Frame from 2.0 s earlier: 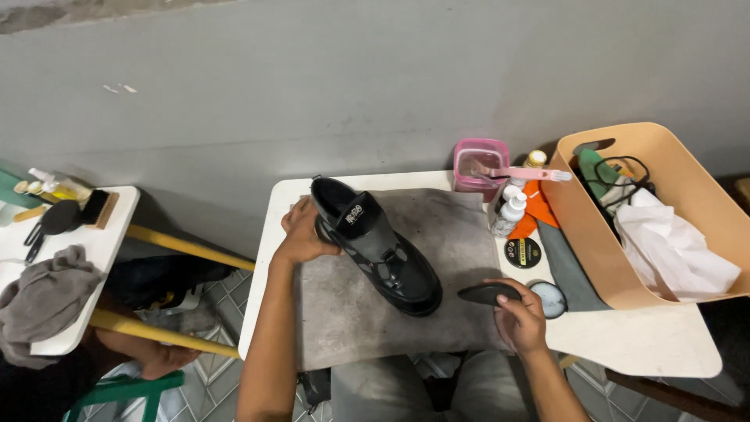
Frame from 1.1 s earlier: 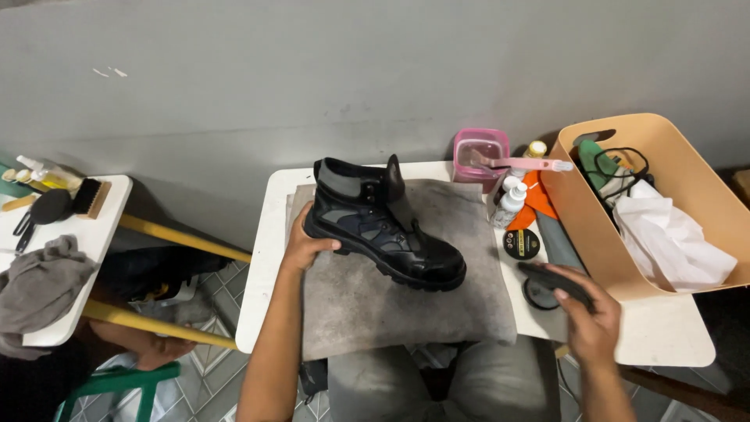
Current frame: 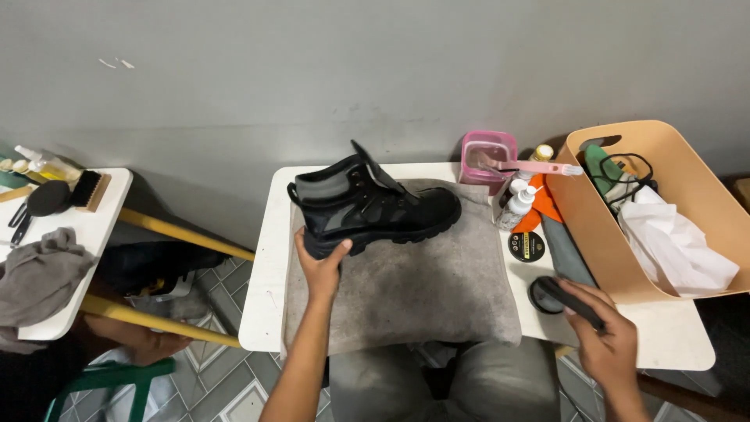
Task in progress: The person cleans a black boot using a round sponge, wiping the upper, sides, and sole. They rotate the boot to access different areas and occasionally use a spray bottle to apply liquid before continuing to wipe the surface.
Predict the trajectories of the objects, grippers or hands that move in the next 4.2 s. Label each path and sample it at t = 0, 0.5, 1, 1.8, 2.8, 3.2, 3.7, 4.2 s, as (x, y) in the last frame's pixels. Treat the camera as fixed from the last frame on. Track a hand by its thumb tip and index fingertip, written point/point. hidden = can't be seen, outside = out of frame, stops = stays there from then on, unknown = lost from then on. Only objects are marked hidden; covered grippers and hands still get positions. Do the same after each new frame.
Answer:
round black sponge: (568, 300) (437, 212) (423, 227) (429, 208) (402, 233) (422, 228) (366, 231) (376, 230)
right hand: (568, 310)/(563, 285) (438, 232)/(432, 204) (416, 242)/(406, 220) (430, 237)/(417, 205) (405, 257)/(391, 238) (422, 239)/(408, 222) (375, 250)/(352, 234) (385, 254)/(367, 242)

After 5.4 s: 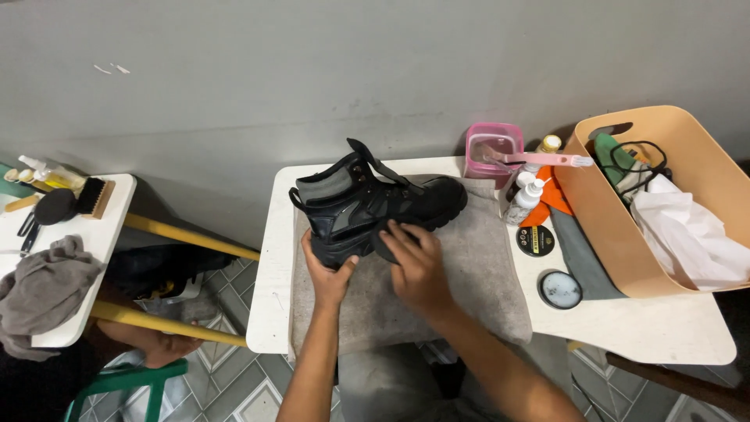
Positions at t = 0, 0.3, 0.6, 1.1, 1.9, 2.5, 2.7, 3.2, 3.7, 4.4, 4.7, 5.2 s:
round black sponge: (391, 243) (338, 263) (411, 239) (335, 268) (374, 257) (334, 260) (337, 262) (433, 230) (441, 225) (442, 212) (435, 223) (540, 270)
right hand: (402, 254)/(381, 234) (353, 276)/(326, 264) (421, 251)/(404, 230) (351, 286)/(326, 274) (388, 270)/(366, 252) (362, 275)/(341, 262) (360, 278)/(339, 266) (442, 246)/(424, 220) (454, 241)/(437, 216) (456, 231)/(434, 208) (450, 234)/(431, 220) (550, 289)/(530, 262)

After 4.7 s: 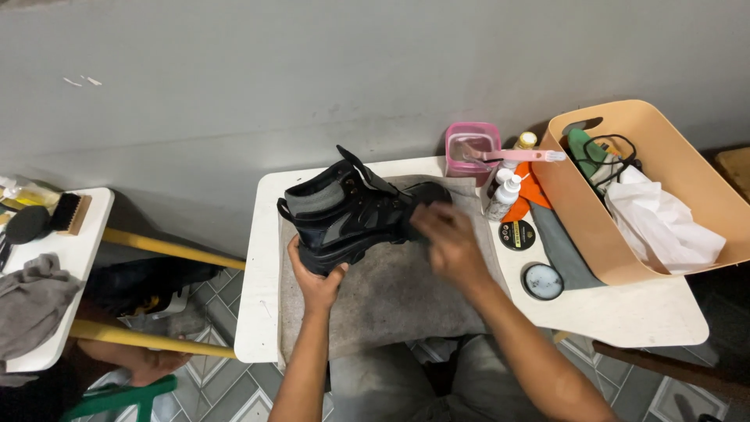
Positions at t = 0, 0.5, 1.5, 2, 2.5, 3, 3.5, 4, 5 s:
round black sponge: (420, 222) (522, 263) (553, 284) (554, 284) (575, 272) (343, 254) (322, 259) (333, 259) (369, 216)
left hand: (349, 264)/(310, 234) (344, 264)/(307, 236) (345, 264)/(306, 235) (345, 263)/(307, 235) (345, 263)/(306, 236) (357, 273)/(308, 238) (365, 280)/(316, 238) (362, 280)/(311, 238) (358, 264)/(312, 235)
right hand: (435, 232)/(415, 219) (533, 280)/(513, 255) (553, 311)/(537, 281) (560, 310)/(542, 282) (576, 281)/(576, 258) (352, 294)/(333, 256) (337, 274)/(309, 263) (348, 280)/(328, 267) (380, 236)/(359, 217)

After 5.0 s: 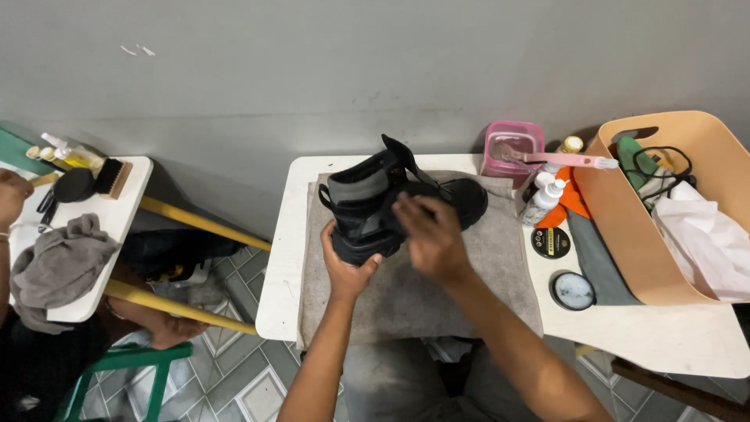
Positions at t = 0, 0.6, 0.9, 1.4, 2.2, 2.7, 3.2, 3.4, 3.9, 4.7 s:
round black sponge: (405, 206) (406, 206) (408, 191) (472, 240) (492, 240) (469, 230) (445, 261) (478, 228) (483, 245) (486, 223)
left hand: (386, 255)/(343, 220) (385, 255)/(343, 222) (388, 259)/(344, 222) (370, 249)/(335, 218) (353, 253)/(291, 228) (400, 349)/(364, 302) (355, 368)/(314, 332) (322, 342)/(281, 313) (360, 258)/(324, 223) (353, 247)/(323, 212)
right hand: (414, 228)/(396, 207) (414, 226)/(398, 206) (410, 217)/(401, 188) (480, 245)/(467, 230) (497, 247)/(493, 229) (465, 251)/(462, 226) (457, 273)/(441, 257) (480, 246)/(482, 223) (490, 249)/(478, 232) (490, 234)/(488, 213)

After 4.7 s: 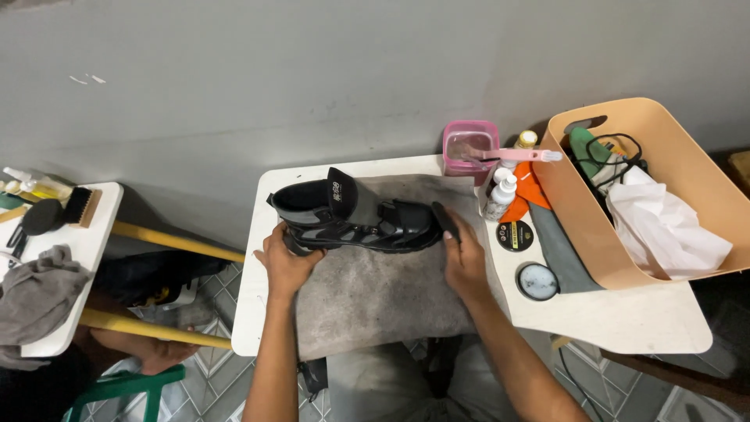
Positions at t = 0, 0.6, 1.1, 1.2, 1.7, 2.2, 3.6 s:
black boot: (355, 218) (369, 215) stops
round black sponge: (444, 222) (426, 263) (446, 244) (453, 225) (412, 286) (408, 279) (414, 253)
left hand: (321, 256)/(289, 224) (342, 203)/(330, 160) (340, 213)/(322, 190) stops
right hand: (448, 232)/(445, 212) (436, 255)/(419, 246) (461, 243)/(453, 232) (462, 228)/(454, 214) (411, 302)/(396, 279) (412, 289)/(395, 278) (419, 264)/(410, 243)

